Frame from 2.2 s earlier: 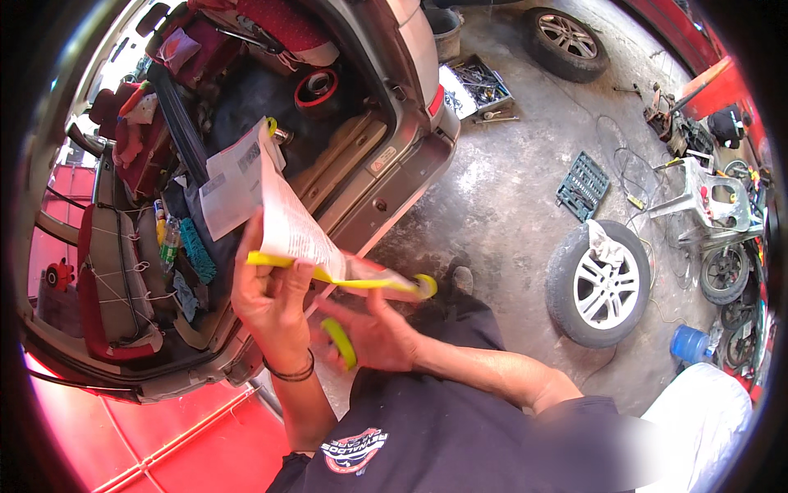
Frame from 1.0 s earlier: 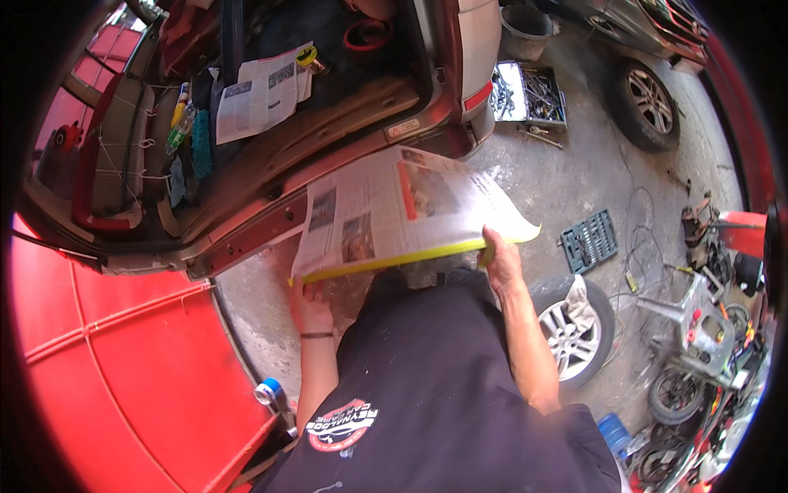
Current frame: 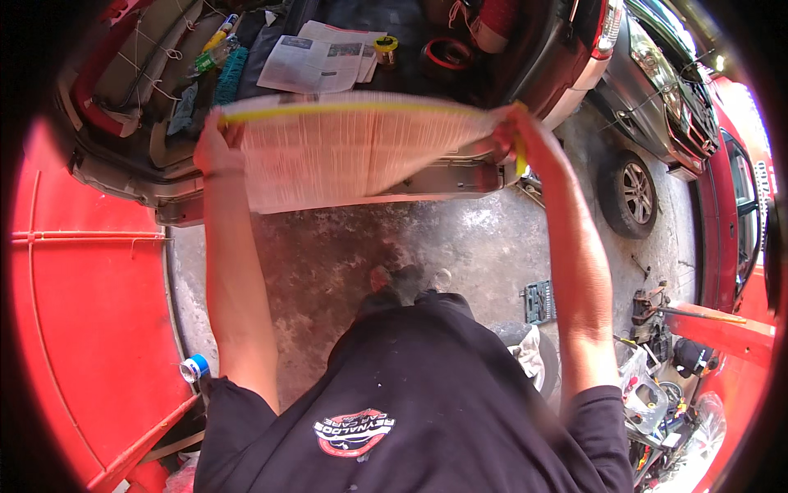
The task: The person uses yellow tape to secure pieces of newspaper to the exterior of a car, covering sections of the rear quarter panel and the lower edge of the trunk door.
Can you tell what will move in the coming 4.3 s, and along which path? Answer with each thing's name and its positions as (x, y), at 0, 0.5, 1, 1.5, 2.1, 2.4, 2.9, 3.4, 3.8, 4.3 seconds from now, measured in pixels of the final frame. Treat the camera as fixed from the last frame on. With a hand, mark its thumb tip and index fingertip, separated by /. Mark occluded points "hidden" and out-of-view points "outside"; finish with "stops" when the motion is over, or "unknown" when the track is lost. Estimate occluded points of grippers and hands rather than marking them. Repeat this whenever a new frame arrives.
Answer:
newspaper sheet edged with yellow tape: (357, 150) (392, 87) (415, 136) (415, 139) (417, 133) (428, 130) (436, 135) (432, 144) (438, 141) (393, 117)
roll of yellow masking tape: (518, 157) (519, 183) (528, 162) (527, 171) (527, 180) (538, 179) (448, 267) (450, 287) stops
left hand: (214, 110)/(219, 112) (200, 146)/(205, 143) (302, 155)/(300, 153) (308, 151)/(308, 147) (316, 154)/(313, 152) (336, 153)/(332, 150) (334, 153)/(329, 151) (321, 154)/(318, 151) (301, 150)/(301, 148) (279, 159)/(282, 145)
right hand: (516, 111)/(499, 122) (516, 147)/(508, 154) (498, 160)/(509, 158) (492, 161)/(514, 157) (489, 158)/(509, 162) (503, 157)/(525, 157) (444, 272)/(445, 261) (459, 207)/(458, 201) (465, 206)/(463, 199) (479, 189)/(478, 170)

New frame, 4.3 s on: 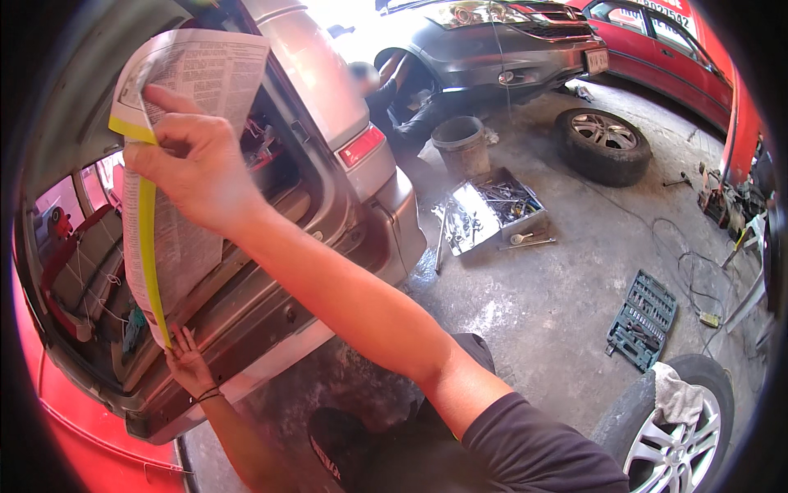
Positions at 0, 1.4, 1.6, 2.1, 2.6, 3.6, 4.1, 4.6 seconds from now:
newspaper sheet edged with yellow tape: (179, 228) (255, 229) (273, 221) (281, 239) (277, 248) (306, 242) (323, 229) (282, 217)
left hand: (165, 348)/(166, 334) (199, 338)/(203, 330) (205, 337)/(203, 329) (207, 347)/(198, 341) (205, 352)/(208, 364) (283, 288)/(265, 268) unknown
right hand: (139, 165)/(142, 152) (333, 179)/(345, 170) (350, 176)/(361, 176) (367, 189)/(373, 188) (359, 199)/(378, 198) (362, 196)/(366, 195) (358, 182)/(367, 168) (372, 200)/(367, 189)

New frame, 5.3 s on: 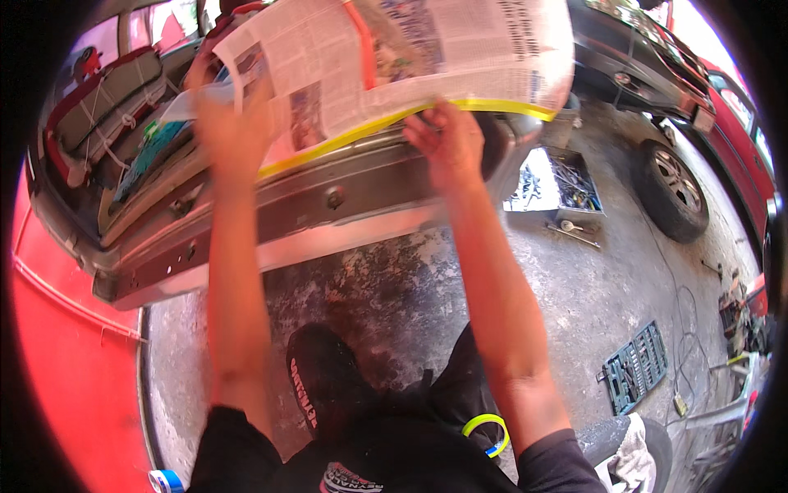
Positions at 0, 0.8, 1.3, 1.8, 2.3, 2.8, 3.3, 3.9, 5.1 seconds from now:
newspaper sheet edged with yellow tape: (376, 68) (349, 45) (362, 43) (371, 73) (377, 90) (379, 90) (359, 87) (379, 97) (391, 104)
left hand: (268, 77)/(239, 55) (203, 191)/(204, 192) (200, 206)/(199, 196) (213, 191)/(212, 195) (227, 183)/(228, 185) (233, 196)/(229, 189) (222, 204)/(224, 191) (255, 187)/(248, 190) (279, 170)/(264, 173)
right hand: (435, 102)/(432, 108) (409, 109)/(411, 101) (404, 112)/(406, 101) (440, 111)/(437, 110) (451, 103)/(454, 107) (450, 126)/(456, 127) (410, 125)/(419, 125) (462, 120)/(470, 123) (456, 129)/(476, 112)

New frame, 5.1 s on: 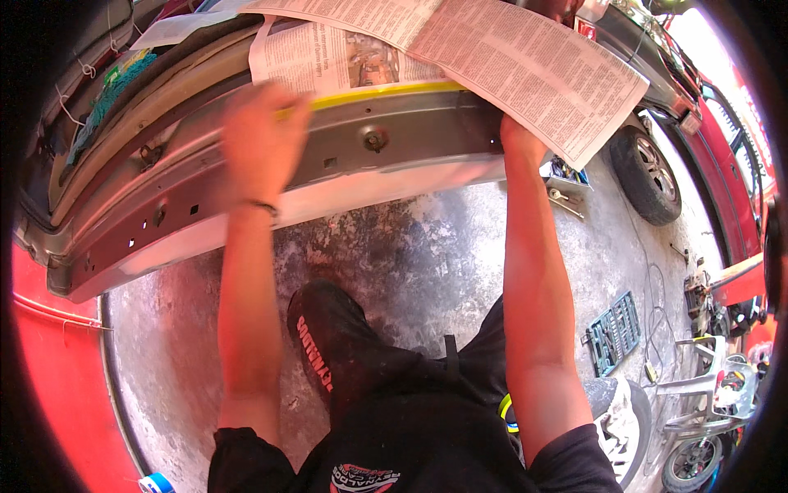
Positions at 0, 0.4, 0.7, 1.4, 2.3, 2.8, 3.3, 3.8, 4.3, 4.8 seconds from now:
newspaper sheet edged with yellow tape: (437, 49) (469, 46) (462, 47) (475, 40) (452, 41) (448, 41) (445, 62) (448, 49) (453, 57) (437, 50)
left hand: (312, 98)/(287, 100) (491, 20)/outside (440, 85)/(481, 17) (433, 77)/(470, 21) (472, 141)/(444, 86) (493, 129)/(467, 83) (493, 128)/(473, 88) (493, 128)/(480, 86) (488, 122)/(487, 83) (501, 123)/(494, 85)
right hand: (507, 90)/(527, 78) (503, 86)/(510, 99) (503, 85)/(510, 96) (585, 102)/(594, 118) (580, 75)/(594, 76) (583, 75)/(597, 75) (574, 88)/(584, 89) (568, 85)/(578, 83) (567, 92)/(576, 91) (562, 87)/(569, 85)

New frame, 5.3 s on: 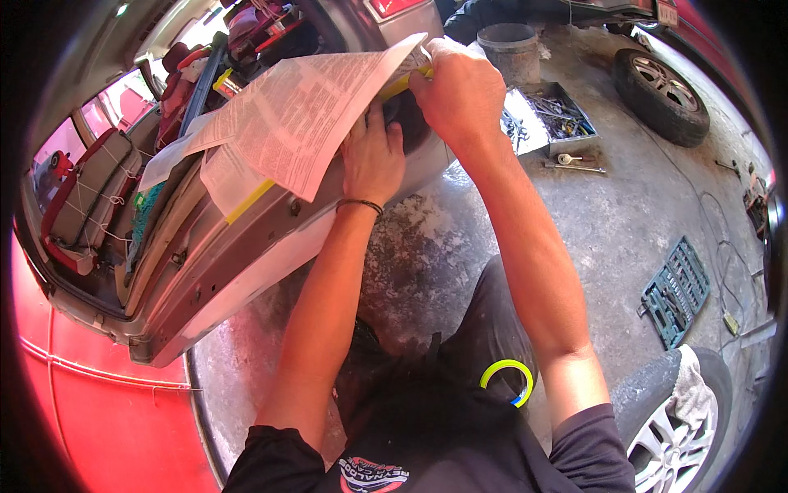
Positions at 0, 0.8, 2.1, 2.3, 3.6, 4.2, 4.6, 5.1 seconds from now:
newspaper sheet edged with yellow tape: (289, 123) (293, 122) (289, 126) (298, 115) (348, 106) (318, 120) (287, 115) (289, 116)
left hand: (397, 126)/(376, 100) (404, 120)/(385, 107) (402, 119)/(389, 93) (412, 117)/(399, 89) (422, 104)/(415, 98) (434, 117)/(423, 105) (410, 93)/(405, 73) (421, 91)/(412, 70)
right hand: (428, 74)/(431, 66) (403, 39)/(412, 42) (376, 52)/(385, 46) (389, 36)/(400, 31) (403, 54)/(406, 51) (404, 48)/(413, 43) (378, 41)/(381, 34) (367, 39)/(381, 32)

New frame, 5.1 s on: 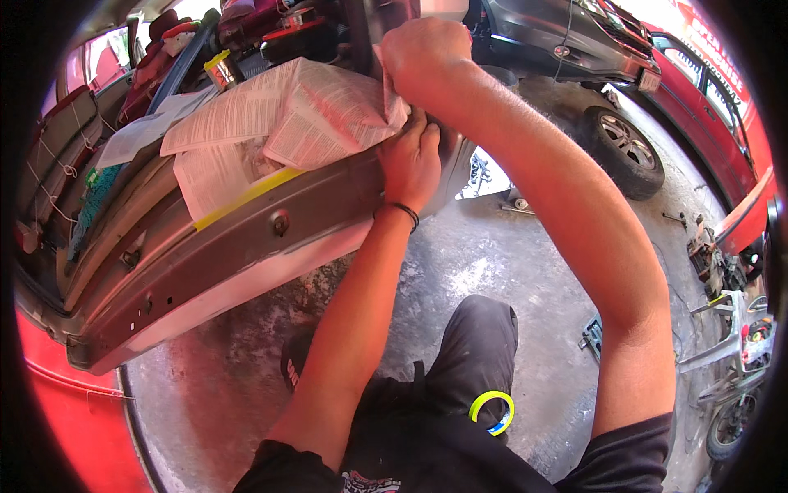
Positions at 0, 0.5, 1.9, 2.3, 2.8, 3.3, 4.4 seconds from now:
newspaper sheet edged with yellow tape: (289, 123) (292, 125) (269, 140) (290, 112) (297, 114) (312, 109) (278, 83)
roll of yellow masking tape: (491, 414) (491, 414) (491, 414) (491, 414) (491, 414) (491, 414) (395, 348)
left hand: (430, 129)/(422, 105) (445, 121)/(430, 100) (386, 163)/(381, 147) (436, 127)/(418, 102) (450, 135)/(419, 97) (447, 116)/(427, 111) (441, 367)/(433, 311)
right hand: (396, 65)/(409, 61) (413, 65)/(431, 66) (356, 94)/(358, 94) (419, 55)/(422, 56) (407, 49)/(403, 48) (508, 204)/(507, 189) (437, 244)/(406, 285)

